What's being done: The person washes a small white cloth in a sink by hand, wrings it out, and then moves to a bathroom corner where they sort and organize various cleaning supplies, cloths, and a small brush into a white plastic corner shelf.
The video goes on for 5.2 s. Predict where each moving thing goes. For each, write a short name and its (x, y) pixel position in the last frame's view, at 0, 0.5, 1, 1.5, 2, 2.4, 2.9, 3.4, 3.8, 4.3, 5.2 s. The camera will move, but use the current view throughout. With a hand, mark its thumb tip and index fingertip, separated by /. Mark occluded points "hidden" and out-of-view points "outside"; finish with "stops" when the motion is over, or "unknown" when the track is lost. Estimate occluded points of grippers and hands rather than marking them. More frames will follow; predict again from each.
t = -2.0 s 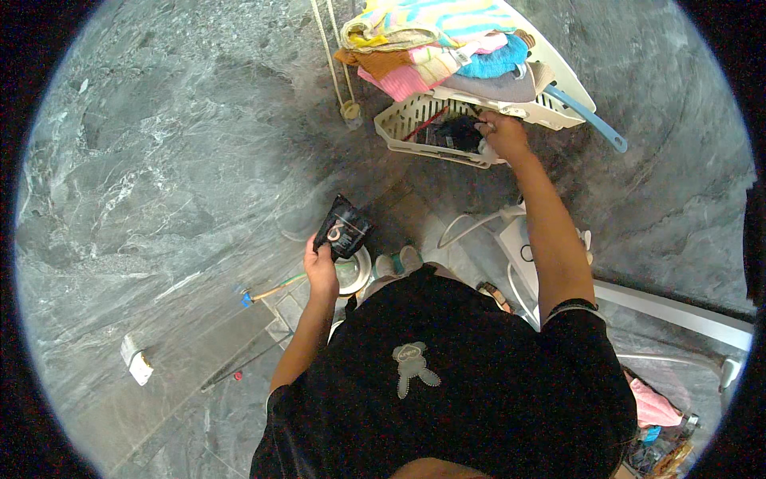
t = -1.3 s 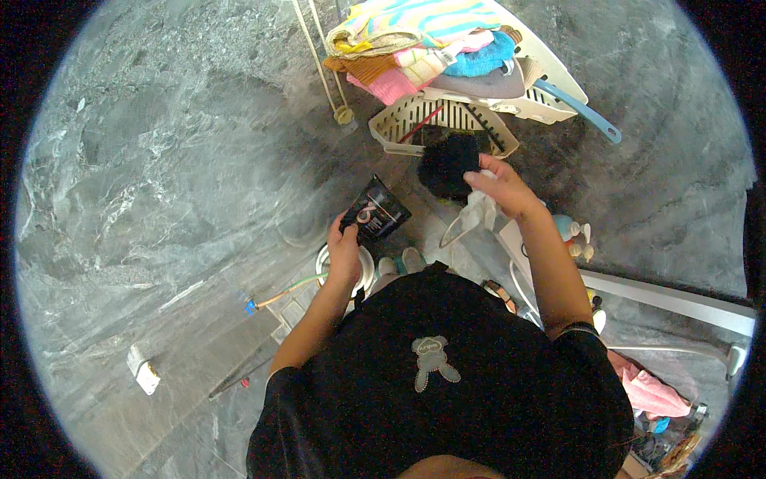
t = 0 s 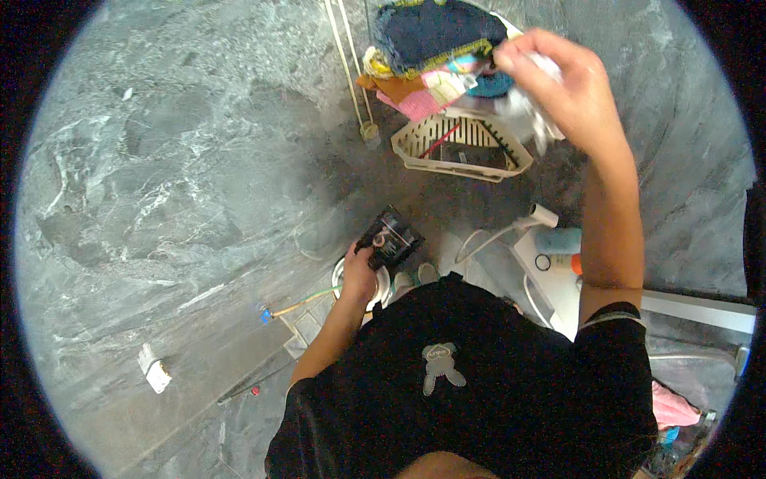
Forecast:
black pouch with coconut picture: (390, 239) (389, 240) (388, 242) (404, 224) (406, 191) (388, 196) (392, 204) (387, 206) (387, 214) (394, 223) (436, 241)
dark gray sachet: (469, 156) (469, 156) (447, 145) (461, 128) (419, 185) (403, 198) (398, 191) (399, 191) (399, 188) (420, 231) (420, 215)
dark blue cloth with yellow edging: (436, 34) (438, 52) stops
white wipe: (528, 105) (491, 172) (489, 168) (503, 162) (428, 231) (417, 242) (408, 216) (400, 216) (403, 217) (420, 187) (437, 186)
left hand: (369, 249)/(372, 237) (369, 250)/(370, 235) (370, 253)/(372, 239) (384, 233)/(382, 220) (398, 219)/(406, 209) (386, 225)/(401, 222) (395, 224)/(410, 213) (407, 231)/(410, 225) (396, 228)/(411, 221) (404, 237)/(409, 225) (432, 233)/(429, 218)
right hand: (513, 72)/(512, 64) (479, 156)/(477, 143) (472, 158)/(469, 144) (501, 127)/(504, 114) (433, 205)/(438, 206) (424, 216)/(426, 215) (419, 226)/(412, 204) (413, 229)/(404, 201) (418, 220)/(406, 199) (425, 185)/(418, 182) (445, 195)/(446, 178)

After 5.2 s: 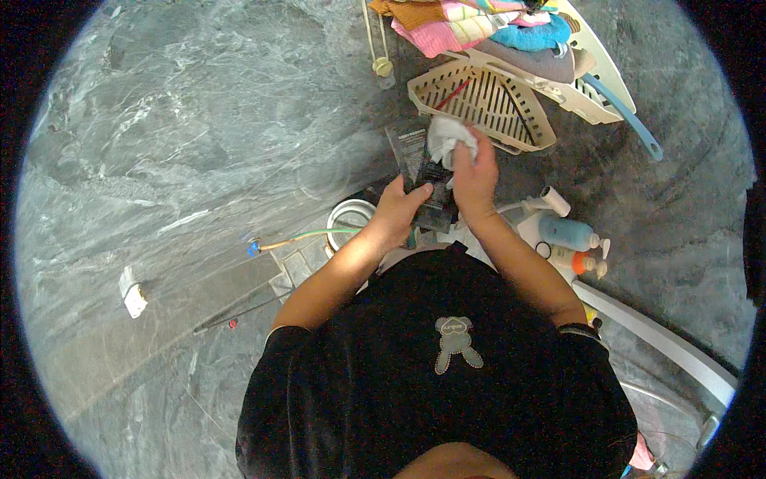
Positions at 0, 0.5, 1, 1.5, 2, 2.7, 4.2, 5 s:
black pouch with coconut picture: (437, 198) (430, 190) (402, 140) (380, 138) (368, 146) (439, 229) (548, 294) (570, 289)
dark gray sachet: (409, 152) (388, 144) (366, 137) (338, 147) (332, 160) (405, 184) (550, 303) hidden
white wipe: (450, 139) (399, 147) (399, 178) (390, 175) (394, 169) (401, 146) (523, 309) (515, 180)
left hand: (433, 188)/(435, 171) (423, 192)/(426, 178) (397, 179)/(397, 158) (382, 163)/(385, 150) (376, 168)/(381, 154) (427, 199)/(431, 192) (480, 236)/(483, 224) (433, 201)/(434, 194)
right hand: (457, 150)/(461, 133) (406, 149)/(410, 125) (422, 182)/(424, 164) (408, 189)/(407, 171) (412, 177)/(416, 156) (411, 157)/(413, 140) (545, 300)/(536, 292) (521, 154)/(524, 153)

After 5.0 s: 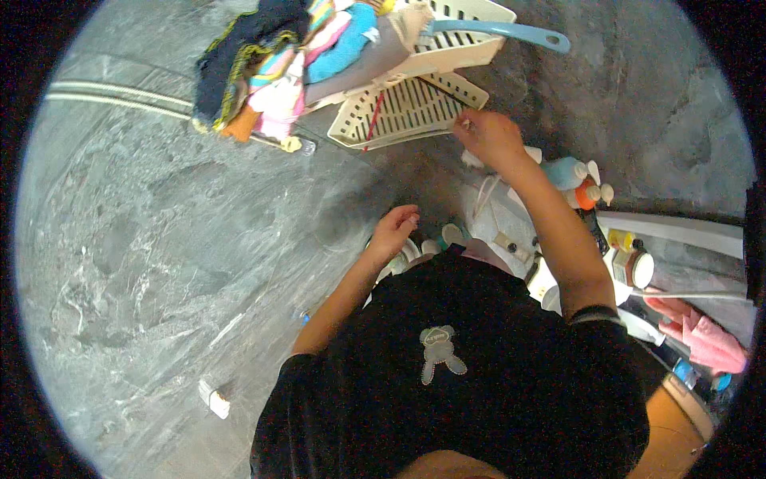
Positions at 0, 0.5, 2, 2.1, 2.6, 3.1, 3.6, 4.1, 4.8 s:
white wipe: (473, 158) hidden hidden hidden (413, 208) (392, 230) (350, 258) (345, 255) (358, 216)
red and black pencils: (375, 119) (375, 119) (390, 127) (391, 107) (378, 194) (351, 230) (313, 274) (304, 271) (286, 244)
left hand: (414, 218)/(415, 210) (364, 268)/(363, 260) (376, 261)/(376, 254) (372, 259)/(373, 251) (365, 212)/(370, 202) (369, 237)/(385, 239) (339, 277)/(354, 271) (338, 263)/(347, 262) (325, 231)/(322, 227)
right hand: (463, 131)/(467, 127) (413, 88)/(410, 71) (394, 84)/(402, 76) (405, 74)/(414, 66) (394, 186)/(391, 177) (367, 209)/(363, 202) (319, 247)/(313, 242) (321, 234)/(316, 228) (367, 193)/(363, 198)

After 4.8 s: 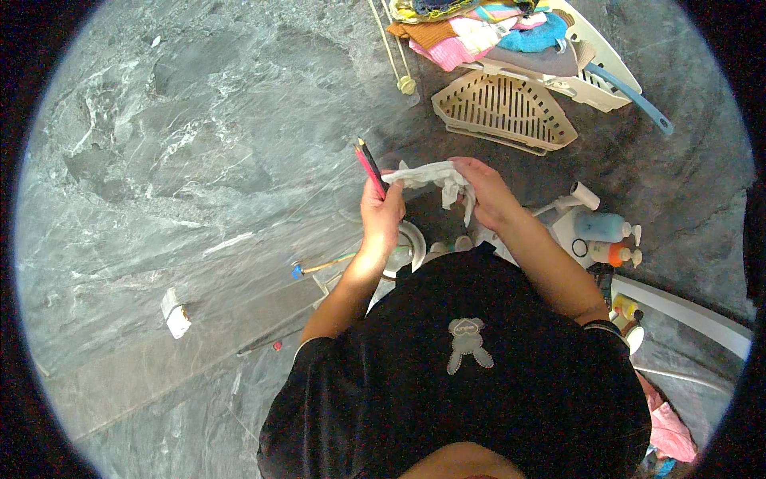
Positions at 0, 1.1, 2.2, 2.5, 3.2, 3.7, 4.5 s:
white wipe: (436, 181) (450, 186) (442, 188) (451, 183) (476, 164) (458, 133) (430, 91)
red and black pencils: (371, 170) (415, 168) (411, 163) (397, 162) (401, 175) (375, 230) (387, 217)
left hand: (398, 180)/(396, 175) (443, 182)/(439, 178) (436, 179)/(437, 171) (430, 181)/(429, 172) (423, 186)/(430, 185) (392, 234)/(397, 233) (404, 225)/(408, 223)
right hand: (455, 165)/(445, 168) (466, 173)/(453, 174) (459, 190)/(452, 186) (479, 168)/(480, 164) (491, 145)/(483, 144) (481, 72)/(486, 67) (440, 110)/(438, 105)

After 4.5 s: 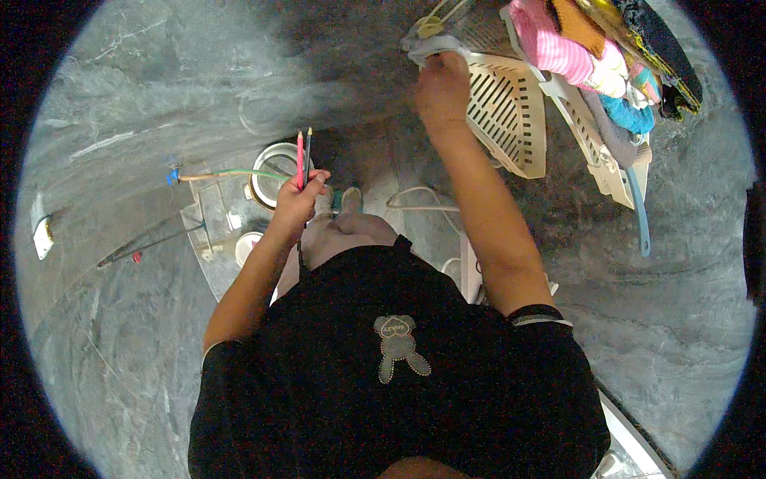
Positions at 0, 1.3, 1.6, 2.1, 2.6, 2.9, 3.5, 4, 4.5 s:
white wipe: (433, 48) (540, 70) (532, 75) (486, 32) (486, 61) (499, 63) (522, 67) (538, 71) (464, 142)
red and black pencils: (303, 159) (290, 168) (301, 169) (304, 179) (314, 177) (328, 167) (315, 167) (297, 184) (344, 141)
left hand: (319, 177)/(324, 175) (310, 180)/(314, 182) (316, 185)/(320, 184) (316, 195)/(319, 198) (326, 191)/(327, 196) (339, 184)/(340, 188) (325, 185)/(326, 189) (311, 195)/(313, 198) (365, 164)/(368, 157)
right hand: (429, 72)/(431, 66) (558, 76)/(565, 76) (538, 77)/(540, 82) (472, 37)/(486, 38) (485, 39)/(496, 43) (553, 86)/(555, 92) (560, 112)/(561, 124) (541, 78)/(550, 78) (488, 146)/(483, 140)

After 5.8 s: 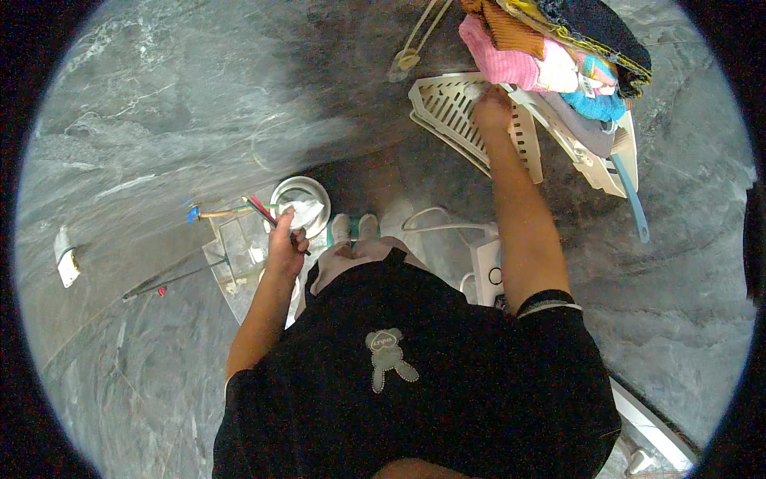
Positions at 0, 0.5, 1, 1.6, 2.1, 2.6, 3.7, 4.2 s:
red and black pencils: (263, 213) (267, 206) (262, 214) (267, 212) (275, 207) stops
left hand: (290, 209)/(292, 215) (295, 205)/(296, 211) (288, 215)/(289, 220) (293, 213)/(294, 219) (301, 211)/(300, 217) stops
right hand: (477, 100)/(484, 98) (486, 99)/(488, 89) (447, 97)/(462, 100) (435, 100)/(432, 92) (443, 104)/(433, 94) (431, 105)/(424, 95) (436, 123)/(427, 118) (455, 101)/(455, 94)

